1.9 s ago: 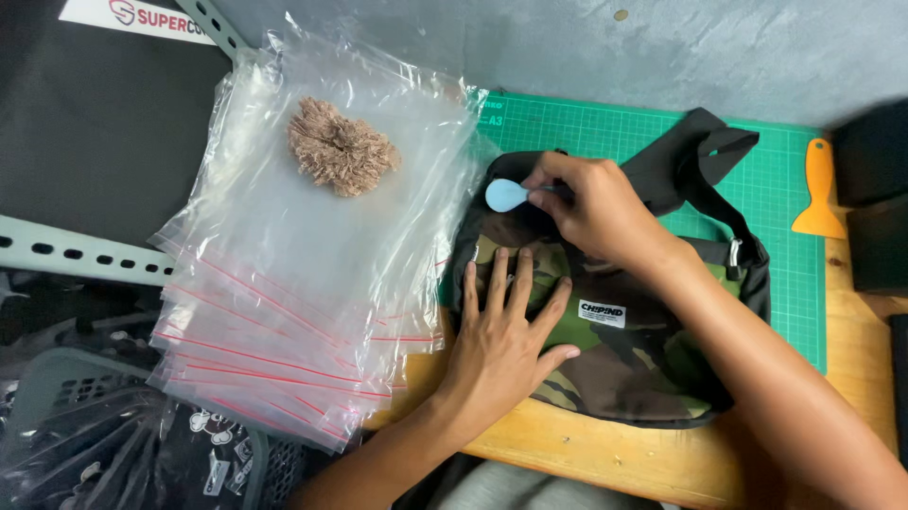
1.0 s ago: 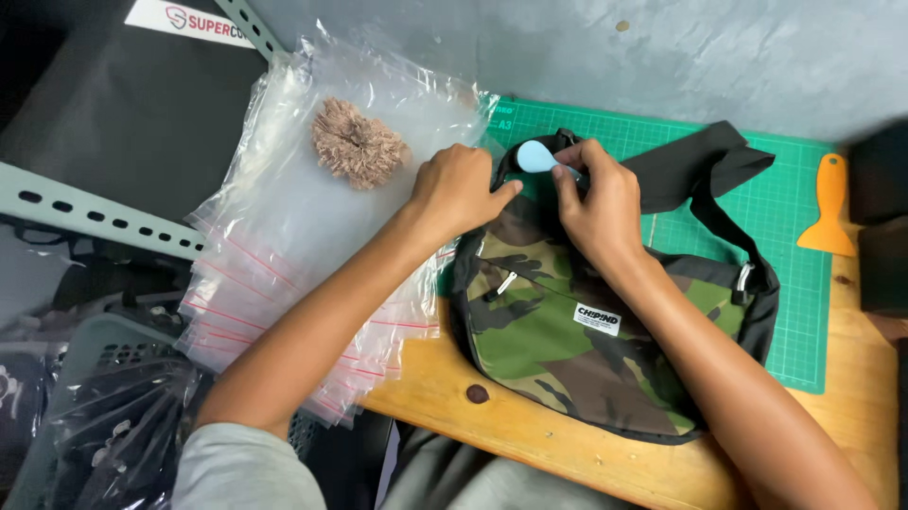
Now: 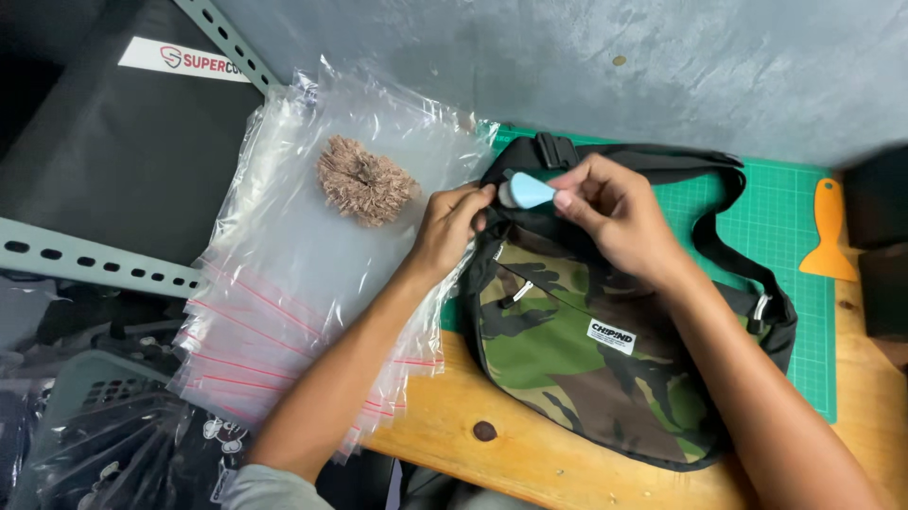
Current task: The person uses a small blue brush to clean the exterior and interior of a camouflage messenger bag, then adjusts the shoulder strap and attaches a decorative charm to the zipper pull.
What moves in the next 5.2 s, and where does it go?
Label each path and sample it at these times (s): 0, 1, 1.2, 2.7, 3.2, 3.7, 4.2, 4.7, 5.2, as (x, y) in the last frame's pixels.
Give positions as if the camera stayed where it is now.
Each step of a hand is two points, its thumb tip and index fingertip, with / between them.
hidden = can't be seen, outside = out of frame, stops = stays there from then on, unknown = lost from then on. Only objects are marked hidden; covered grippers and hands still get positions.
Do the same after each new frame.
small light blue brush: (545, 194) (582, 196) (594, 189) (710, 306) (761, 344) (748, 394) (769, 380) (728, 352) (798, 305)
left hand: (489, 187)/(485, 222) (490, 192)/(497, 217) (497, 188)/(487, 155) (534, 330)/(536, 244) (577, 391)/(602, 269) (566, 405)/(601, 267) (592, 398)/(601, 255) (596, 396)/(600, 254) (598, 392)/(622, 281)
right hand: (558, 199)/(553, 187) (596, 201)/(592, 195) (611, 196)/(607, 190) (729, 321)/(723, 310) (778, 354)/(775, 354) (772, 399)/(763, 391) (809, 400)/(788, 393) (743, 368)/(736, 363) (813, 314)/(811, 318)

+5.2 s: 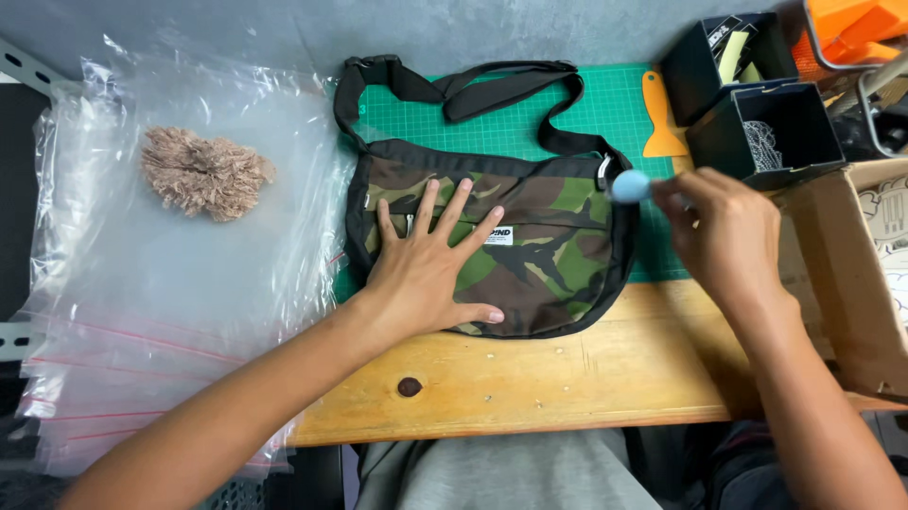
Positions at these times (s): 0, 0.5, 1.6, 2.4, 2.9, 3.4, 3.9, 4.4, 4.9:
small light blue brush: (648, 190) (679, 158) (580, 295) (384, 261) (360, 199) (460, 201) (461, 255) (458, 275) (450, 261)
camouflage messenger bag with black strap: (495, 238) (495, 238) (495, 238) (495, 238) (495, 238) (506, 251) (534, 244) (543, 240) (540, 236)
left hand: (505, 319)/(502, 209) (504, 322)/(498, 208) (421, 307)/(405, 295) (433, 345)/(404, 301) (454, 349)/(409, 309) (396, 326)/(388, 284) (420, 296)/(378, 252) (409, 298)/(395, 260) (429, 322)/(441, 295)
right hand: (661, 195)/(660, 198) (686, 165)/(686, 162) (589, 296)/(582, 294) (397, 261)/(396, 261) (379, 193)/(384, 198) (443, 216)/(457, 215) (438, 270)/(437, 278) (464, 284)/(454, 285) (449, 264)/(447, 257)

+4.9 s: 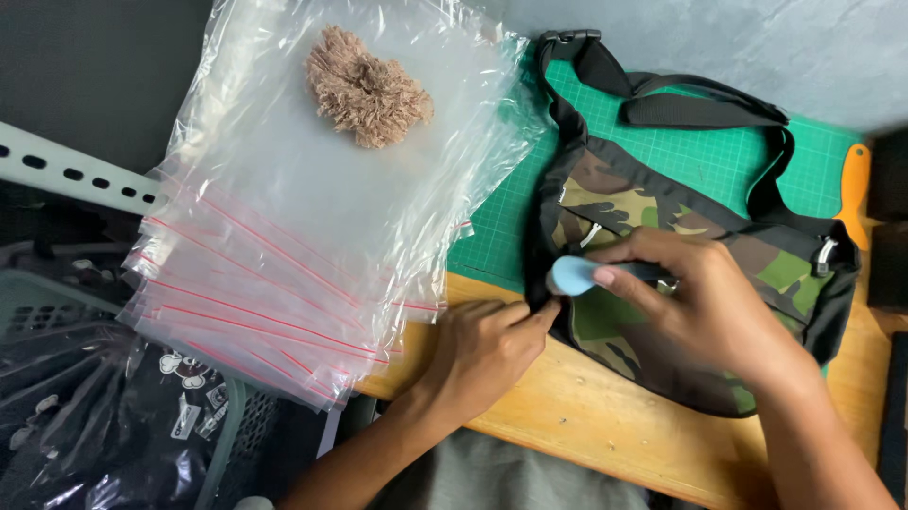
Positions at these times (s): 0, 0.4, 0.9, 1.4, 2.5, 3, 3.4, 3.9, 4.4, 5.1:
small light blue brush: (594, 275) (565, 276) (620, 184) (637, 207) (657, 203) (629, 221) (663, 172) (631, 201) (717, 224) (592, 240)
camouflage messenger bag with black strap: (688, 280) (686, 279) (694, 281) (706, 294) (717, 337) (718, 339) (720, 340) (716, 339) (717, 333) (645, 231)
left hand: (535, 323)/(562, 303) (532, 331)/(562, 307) (603, 322)/(549, 291) (564, 311)/(568, 307) (566, 331)/(582, 326) (567, 326)/(588, 320) (562, 327)/(586, 320) (564, 324)/(592, 306) (582, 305)/(559, 315) (520, 276)/(519, 249)
right hand: (596, 278)/(590, 268) (568, 275)/(568, 273) (590, 214)/(627, 183) (640, 221)/(655, 229) (663, 218)/(677, 215) (629, 221)/(637, 180) (669, 172)/(677, 173) (636, 199)/(650, 209) (679, 257)/(714, 205) (586, 265)/(587, 229)

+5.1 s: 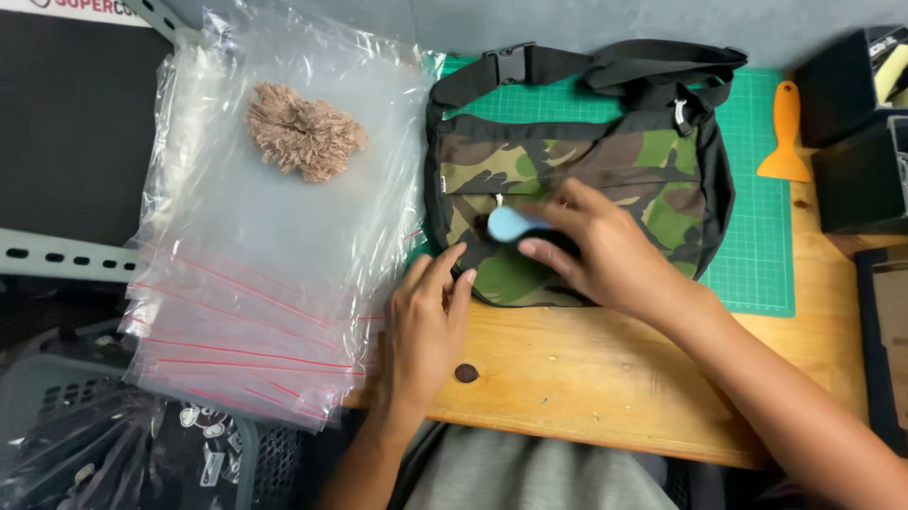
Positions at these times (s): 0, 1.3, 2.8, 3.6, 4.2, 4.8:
small light blue brush: (526, 224) (717, 197) (710, 162) (709, 148) (770, 112) (780, 128)
camouflage messenger bag with black strap: (579, 205) (574, 207) (572, 202) (570, 209) (573, 213) (554, 206)
left hand: (467, 272)/(463, 246) (555, 268)/(547, 274) (591, 267)/(598, 231) (578, 291)/(587, 256) (629, 252)/(616, 236) (676, 234)/(652, 232)
right hand: (526, 249)/(520, 215) (720, 206)/(712, 178) (714, 185)/(712, 177) (716, 163)/(713, 155) (785, 144)/(782, 106) (790, 137)/(792, 117)

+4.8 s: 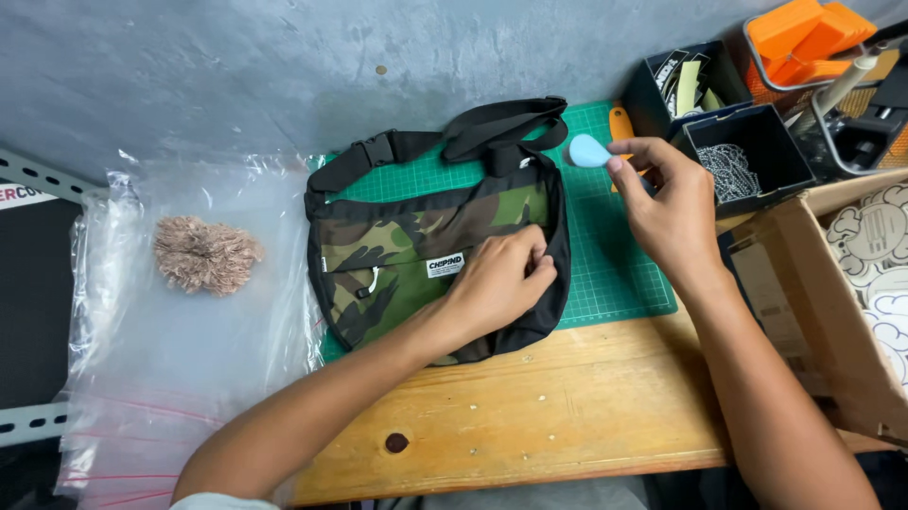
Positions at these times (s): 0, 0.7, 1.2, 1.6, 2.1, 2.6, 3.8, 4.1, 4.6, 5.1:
small light blue brush: (604, 157) (562, 201) (558, 197) (581, 164) (567, 179) (532, 247) (552, 202) (588, 176) (592, 174) (552, 227)
camouflage messenger bag with black strap: (443, 264) (420, 280) (421, 279) (422, 280) (420, 279) (416, 279) (411, 279) (414, 278) (419, 277) (442, 284)
left hand: (552, 264)/(533, 266) (493, 283)/(483, 289) (493, 293)/(481, 299) (493, 296)/(481, 302) (492, 298)/(480, 303) (488, 287)/(465, 294) (461, 280)/(462, 271) (458, 276)/(459, 268) (481, 285)/(487, 278) (510, 313)/(496, 295)
right hand: (615, 163)/(610, 147) (567, 207)/(568, 197) (560, 199)/(560, 186) (591, 168)/(588, 159) (574, 188)/(571, 172) (539, 253)/(529, 247) (558, 216)/(556, 198) (589, 186)/(594, 166) (597, 182)/(602, 168) (543, 249)/(566, 182)

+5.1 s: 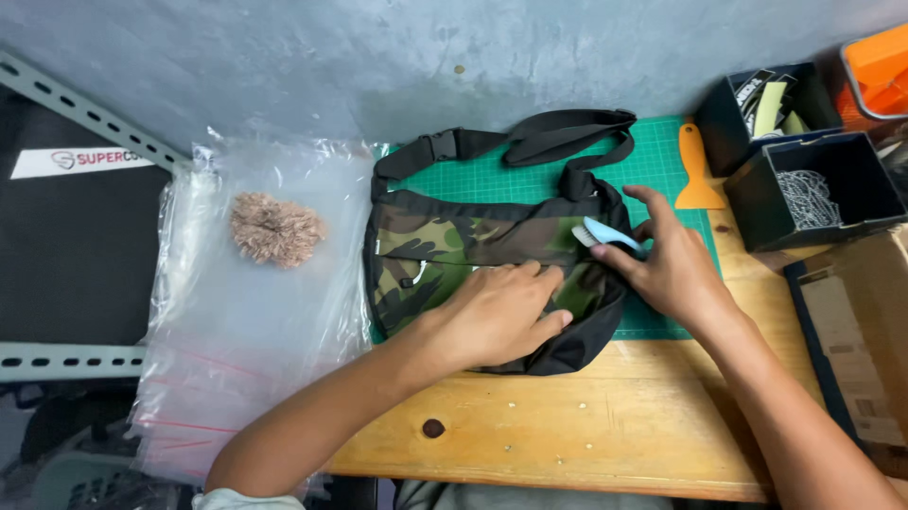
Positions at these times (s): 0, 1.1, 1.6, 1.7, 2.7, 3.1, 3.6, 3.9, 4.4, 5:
small light blue brush: (610, 235) (709, 170) (563, 245) (568, 241) (438, 275) (543, 284) (552, 273) (603, 279) (602, 306) (659, 279)
camouflage messenger bag with black strap: (497, 279) (539, 286) (507, 359) (509, 358) stops
left hand: (562, 315)/(548, 296) (430, 285)/(419, 237) (474, 377)/(455, 331) (469, 375)/(454, 327) (470, 373)/(440, 325) (475, 372)/(445, 323) (470, 367)/(441, 322) (486, 374)/(489, 317) (506, 383)/(484, 314) (503, 382)/(486, 316)
right hand: (599, 256)/(629, 191) (693, 183)/(698, 155) (584, 268)/(549, 197) (579, 266)/(551, 208) (442, 279)/(444, 272) (558, 288)/(556, 290) (562, 280)/(566, 279) (615, 294)/(614, 289) (614, 317)/(611, 314) (668, 287)/(673, 283)

